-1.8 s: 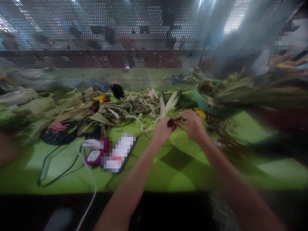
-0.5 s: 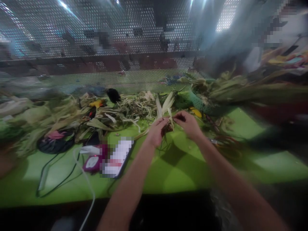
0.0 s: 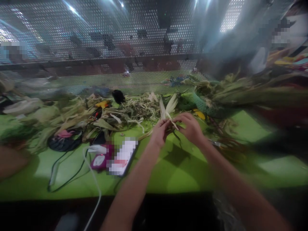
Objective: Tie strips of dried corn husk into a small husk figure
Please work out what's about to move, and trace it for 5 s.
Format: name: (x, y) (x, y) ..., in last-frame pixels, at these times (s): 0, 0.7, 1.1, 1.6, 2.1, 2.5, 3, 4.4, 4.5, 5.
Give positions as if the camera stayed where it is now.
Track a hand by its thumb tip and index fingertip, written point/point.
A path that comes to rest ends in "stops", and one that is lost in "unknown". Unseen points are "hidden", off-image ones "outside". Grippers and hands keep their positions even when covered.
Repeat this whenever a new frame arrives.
left hand: (172, 121)/(170, 121) (175, 121)/(172, 122) (176, 123)/(176, 122) (180, 125)/(178, 122) (179, 125)/(178, 125) (176, 127)/(176, 125) (176, 126)/(176, 126) (173, 124)/(174, 124) (174, 124)/(174, 124) (176, 126)/(175, 125)
right hand: (175, 125)/(173, 122) (178, 123)/(177, 123) (179, 121)/(180, 123) (180, 120)/(182, 121) (179, 120)/(181, 121) (179, 122)/(179, 122) stops

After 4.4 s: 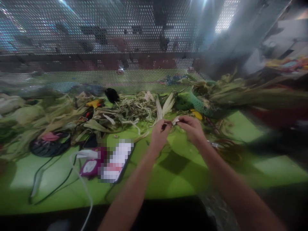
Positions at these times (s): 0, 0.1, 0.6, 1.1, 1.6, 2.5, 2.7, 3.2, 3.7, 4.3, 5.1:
small husk and wire figure: (172, 125) (172, 125) (172, 128) (170, 131) (171, 130) (174, 130) (174, 130) (173, 126) (172, 126) (176, 136) (171, 142)
broad dried corn husk: (159, 109) (159, 109) (159, 109) (159, 109) (159, 109) (159, 109) (159, 109) (159, 109) (159, 109) (159, 109) (171, 107)
left hand: (171, 125)/(171, 126) (171, 125)/(172, 126) (174, 127)/(173, 126) (169, 123)/(166, 122) (175, 127)/(171, 120) (174, 124)/(175, 127) (177, 126)/(175, 127) (173, 127)/(174, 125) (173, 126)/(174, 127) (181, 139)/(180, 139) (169, 122)/(168, 122)
right hand: (176, 123)/(175, 123) (175, 124)/(175, 123) (175, 123)/(174, 122) (172, 126)/(175, 129) (174, 124)/(176, 125) (178, 119)/(183, 123) (176, 121)/(181, 124) (177, 120)/(178, 125) (175, 123)/(176, 124) (164, 118)/(169, 121) (170, 123)/(176, 125)

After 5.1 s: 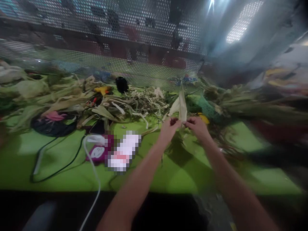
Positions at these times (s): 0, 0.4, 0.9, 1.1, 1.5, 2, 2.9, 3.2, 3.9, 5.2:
broad dried corn husk: (182, 107) (181, 107) (181, 107) (181, 107) (181, 107) (180, 106) (185, 112) (198, 105) (193, 122) (193, 125)
narrow corn husk strip: hidden hidden hidden hidden hidden hidden (150, 96) (145, 87) (160, 113) (160, 113)
yellow-handled scissors: (230, 156) (230, 156) (230, 156) (230, 156) (230, 156) (230, 156) (230, 156) (230, 156) hidden (216, 148)
left hand: (180, 121)/(177, 121) (180, 124)/(178, 126) (180, 123)/(177, 126) (180, 124)/(177, 126) (180, 123)/(177, 125) (180, 123)/(177, 126) (133, 95)/(132, 100) (147, 91)/(145, 93) (197, 128)/(204, 118) unknown
right hand: (182, 122)/(185, 125) (182, 125)/(183, 126) (182, 125)/(183, 126) (183, 125)/(184, 126) (183, 124)/(183, 125) (182, 125)/(182, 126) (194, 118)/(195, 119) (192, 116)/(192, 119) unknown

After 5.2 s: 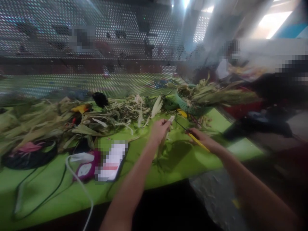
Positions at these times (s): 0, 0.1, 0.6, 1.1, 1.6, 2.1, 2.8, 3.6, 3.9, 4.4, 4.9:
broad dried corn husk: (172, 121) (172, 121) (170, 124) (173, 123) (169, 106) (153, 115) (160, 115) (159, 116) (159, 115) (163, 114) (159, 115)
yellow-handled scissors: (193, 136) (191, 137) (192, 135) (198, 138) (199, 136) stops
right hand: (188, 140)/(186, 133) (185, 140)/(183, 133) (187, 138)/(186, 135) (192, 131)/(188, 129) (178, 115)/(181, 119) (167, 123)/(166, 122) (166, 126)/(168, 126) stops

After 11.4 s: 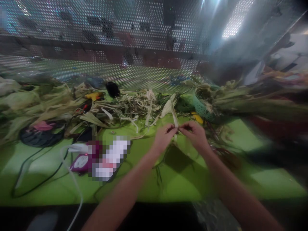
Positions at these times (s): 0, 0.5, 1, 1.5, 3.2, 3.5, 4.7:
broad dried corn husk: (175, 118) (173, 119) (182, 120) (186, 121) (177, 116) (182, 117) (175, 127)
yellow-handled scissors: (223, 154) (223, 154) (223, 154) (223, 154) (200, 152) (196, 149) (205, 151)
left hand: (178, 129)/(177, 133) (176, 128)/(175, 133) (177, 129)/(176, 132) (177, 129)/(176, 128) (174, 123)/(172, 123) (177, 125)/(174, 125) (177, 126)/(176, 125)
right hand: (180, 129)/(181, 129) (178, 130)/(179, 129) (178, 131)/(180, 129) (178, 128)/(180, 131) (194, 156)/(193, 143) (191, 154)/(191, 142) (203, 137)/(200, 133)

